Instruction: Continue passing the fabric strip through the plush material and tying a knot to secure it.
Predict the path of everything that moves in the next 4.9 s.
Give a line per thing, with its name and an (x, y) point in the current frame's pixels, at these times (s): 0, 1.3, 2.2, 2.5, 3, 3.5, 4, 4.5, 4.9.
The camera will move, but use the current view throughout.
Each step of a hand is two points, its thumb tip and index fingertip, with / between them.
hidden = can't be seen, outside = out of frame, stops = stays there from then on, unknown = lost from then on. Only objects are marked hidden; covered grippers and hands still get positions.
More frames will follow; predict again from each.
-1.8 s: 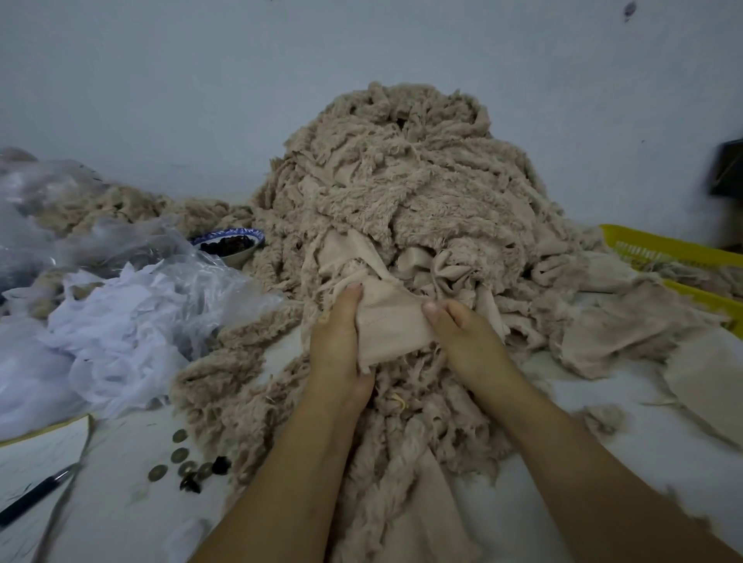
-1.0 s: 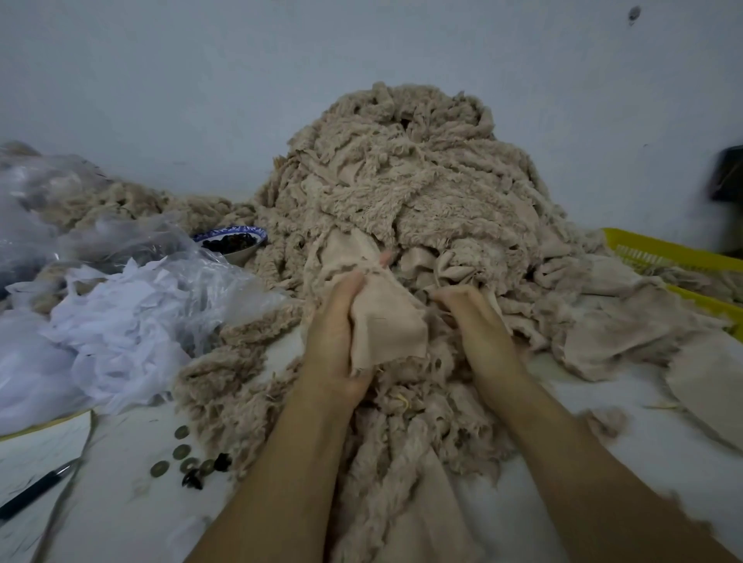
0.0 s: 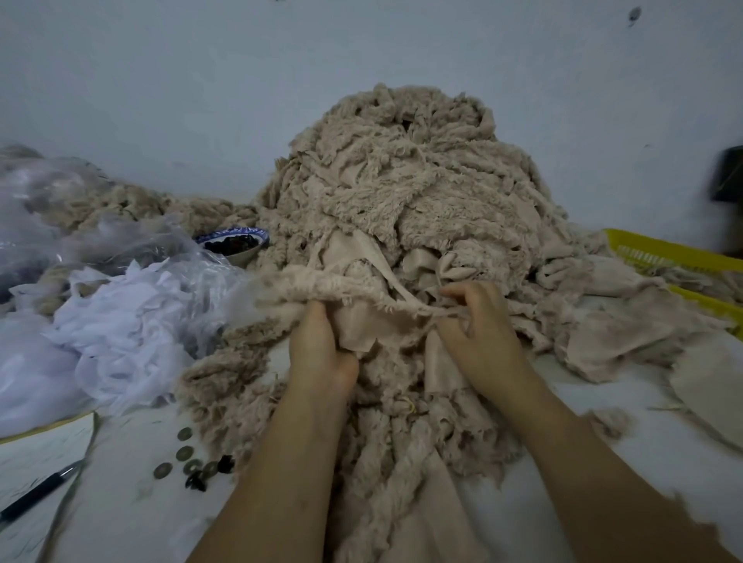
beige plush fabric piece: (377, 323) (405, 340) (423, 344) (402, 361) (413, 339) (419, 338) (397, 339) (432, 351) (418, 344)
left hand: (328, 274)/(341, 271) (379, 285)/(397, 296) (450, 325)/(447, 325) (392, 284)/(403, 298) (404, 306)/(416, 319) (394, 284)/(414, 299) (333, 273)/(348, 280) (439, 309)/(447, 319) (405, 281)/(422, 292)
right hand: (437, 313)/(436, 297) (422, 307)/(419, 306) (429, 287)/(426, 314) (388, 329)/(401, 336) (407, 293)/(403, 281) (454, 282)/(438, 297) (486, 279)/(463, 282) (439, 279)/(417, 295) (502, 291)/(490, 281)

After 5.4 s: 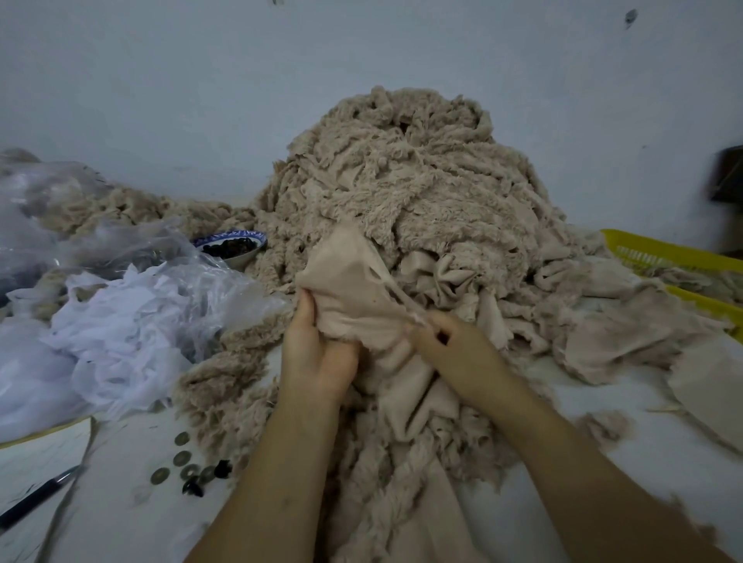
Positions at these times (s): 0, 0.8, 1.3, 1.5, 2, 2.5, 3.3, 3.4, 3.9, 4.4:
beige plush fabric piece: (366, 313) (410, 332) (363, 302) (409, 315) (527, 255) (668, 326) stops
long beige plush fabric piece: hidden hidden hidden hidden hidden (385, 347) (398, 340) (400, 341) (404, 309) (392, 319)
left hand: (311, 281)/(347, 267) (364, 300)/(351, 274) (354, 293)/(350, 274) (409, 313)/(418, 285) (344, 278)/(356, 275) (366, 309)/(378, 317) (272, 305)/(291, 298) (279, 286)/(296, 283) (392, 289)/(409, 301) (333, 279)/(345, 295)
right hand: (403, 324)/(424, 352) (444, 282)/(428, 284) (455, 275)/(426, 305) (412, 302)/(402, 304) (544, 253)/(524, 260) (403, 319)/(394, 335) (492, 281)/(475, 297) (504, 273)/(481, 291) (428, 290)/(423, 313) (451, 284)/(450, 298)

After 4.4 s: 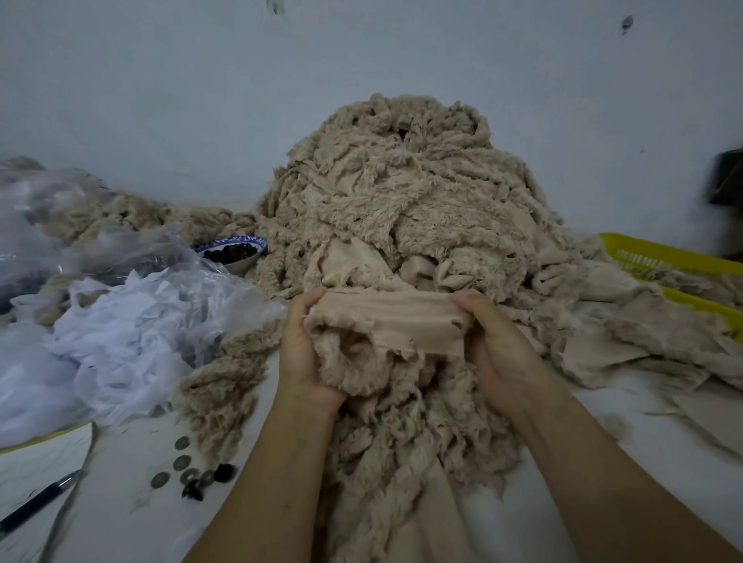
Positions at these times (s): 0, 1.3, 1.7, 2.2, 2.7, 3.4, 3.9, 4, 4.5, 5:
long beige plush fabric piece: (389, 325) (412, 341) (373, 333) (389, 336) (388, 327) (358, 329) (415, 320) (447, 319) (415, 307) (387, 321)
left hand: (331, 286)/(342, 302) (393, 291)/(410, 300) (339, 281)/(383, 285) (356, 280)/(363, 289) (331, 270)/(331, 276) (308, 275)/(338, 283) (415, 294)/(418, 304) (425, 322)/(424, 322) (296, 315)/(297, 287) (370, 306)/(377, 288)
right hand: (448, 290)/(447, 304) (427, 300)/(430, 325) (417, 308)/(438, 341) (445, 289)/(433, 320) (469, 297)/(465, 322) (497, 285)/(472, 295) (423, 300)/(413, 314) (470, 287)/(457, 293) (551, 295)/(533, 294) (417, 307)/(409, 286)

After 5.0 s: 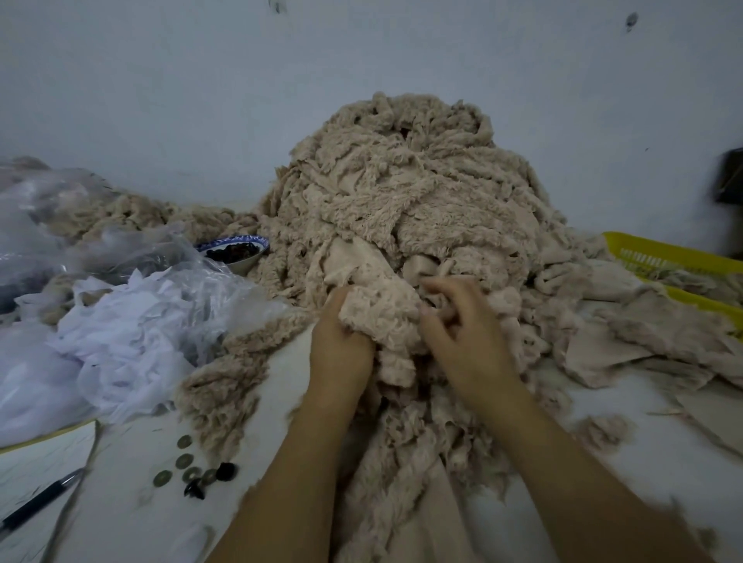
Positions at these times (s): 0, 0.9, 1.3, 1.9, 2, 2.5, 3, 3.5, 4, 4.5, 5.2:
long beige plush fabric piece: (389, 319) (428, 319) (418, 324) (394, 302) (409, 309) (409, 319) (376, 298) (407, 328) (449, 306) (458, 297) (566, 338)
left hand: (372, 304)/(379, 286) (403, 300)/(391, 272) (404, 304)/(413, 304) (338, 284)/(356, 301) (367, 286)/(390, 292) (376, 283)/(391, 288) (307, 288)/(329, 279) (405, 311)/(424, 310) (416, 298)/(405, 329) (320, 287)/(342, 296) (397, 304)/(405, 315)
right hand: (419, 305)/(412, 285) (487, 272)/(466, 313) (439, 287)/(438, 321) (486, 278)/(487, 299) (475, 276)/(468, 292) (449, 284)/(445, 293) (507, 271)/(489, 285) (413, 319)/(406, 286) (461, 276)/(428, 284) (453, 289)/(441, 289) (398, 329)/(394, 322)

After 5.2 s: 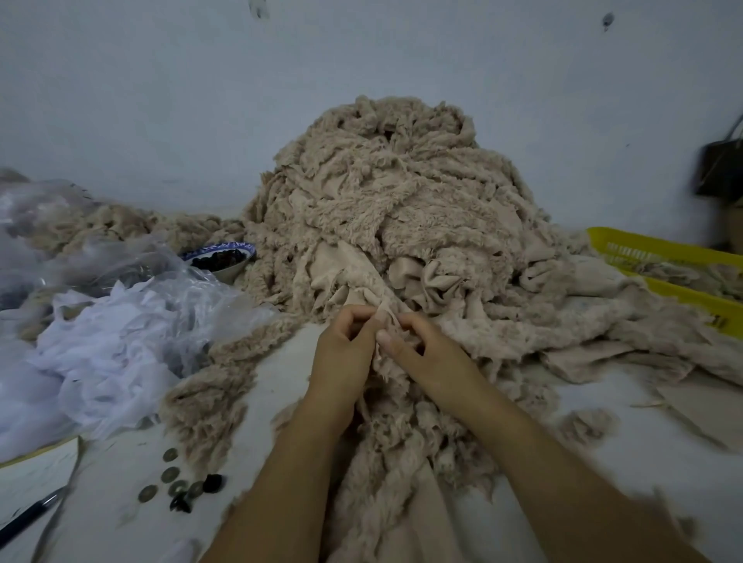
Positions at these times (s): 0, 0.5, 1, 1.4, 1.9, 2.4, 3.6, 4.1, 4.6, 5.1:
beige plush fabric piece: (387, 342) (382, 333) (405, 321) (362, 313) (392, 328) (387, 326) (399, 345) (373, 340) (397, 335) (364, 350)
left hand: (381, 307)/(389, 317) (297, 311)/(314, 328) (414, 334)/(413, 319) (239, 301)/(262, 285) (381, 298)/(385, 314) (390, 313)/(386, 329) (371, 288)/(405, 319) (325, 292)/(352, 284) (432, 367)/(442, 377) (337, 298)/(364, 303)
right hand: (381, 331)/(378, 324) (444, 289)/(424, 290) (447, 288)/(430, 310) (460, 303)/(454, 325) (388, 341)/(363, 344) (385, 312)/(375, 347) (402, 326)/(389, 331) (405, 346)/(400, 365) (414, 301)/(396, 316) (385, 341)/(414, 369)

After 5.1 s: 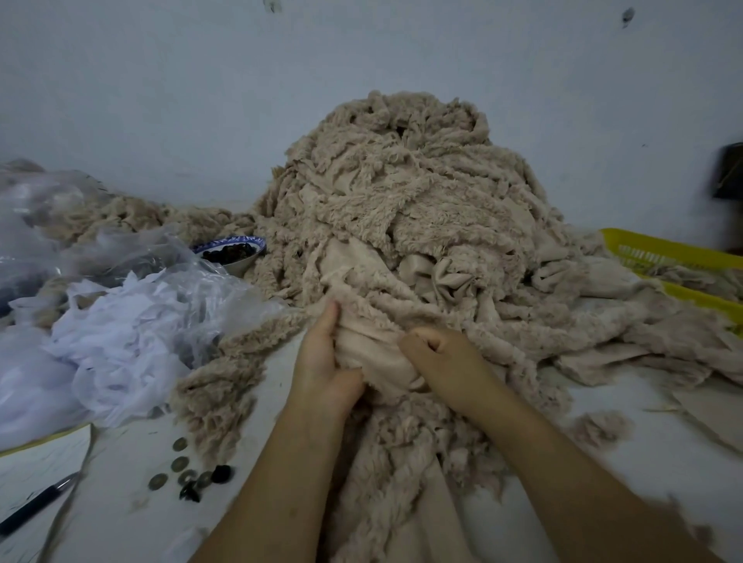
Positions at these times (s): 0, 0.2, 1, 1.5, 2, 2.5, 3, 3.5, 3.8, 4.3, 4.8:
beige plush fabric piece: (374, 346) (385, 346) (401, 354) (407, 333) (414, 328) (439, 327) (409, 328) (393, 321) (406, 336) (412, 325) (337, 318)
left hand: (348, 293)/(375, 299) (348, 305)/(371, 308) (320, 286)/(364, 294) (341, 281)/(390, 311) (397, 278)/(430, 295) (310, 299)/(346, 305) (381, 302)/(399, 298) (335, 273)/(396, 288) (410, 309)/(419, 313) (376, 290)/(400, 302) (323, 289)/(340, 286)
right hand: (395, 338)/(425, 366) (403, 317)/(418, 349) (449, 279)/(425, 321) (412, 300)/(399, 312) (421, 290)/(410, 302) (454, 273)/(430, 292) (451, 275)/(419, 294) (430, 293)/(415, 313) (426, 286)/(411, 299) (449, 286)/(427, 320) (476, 271)/(446, 308)

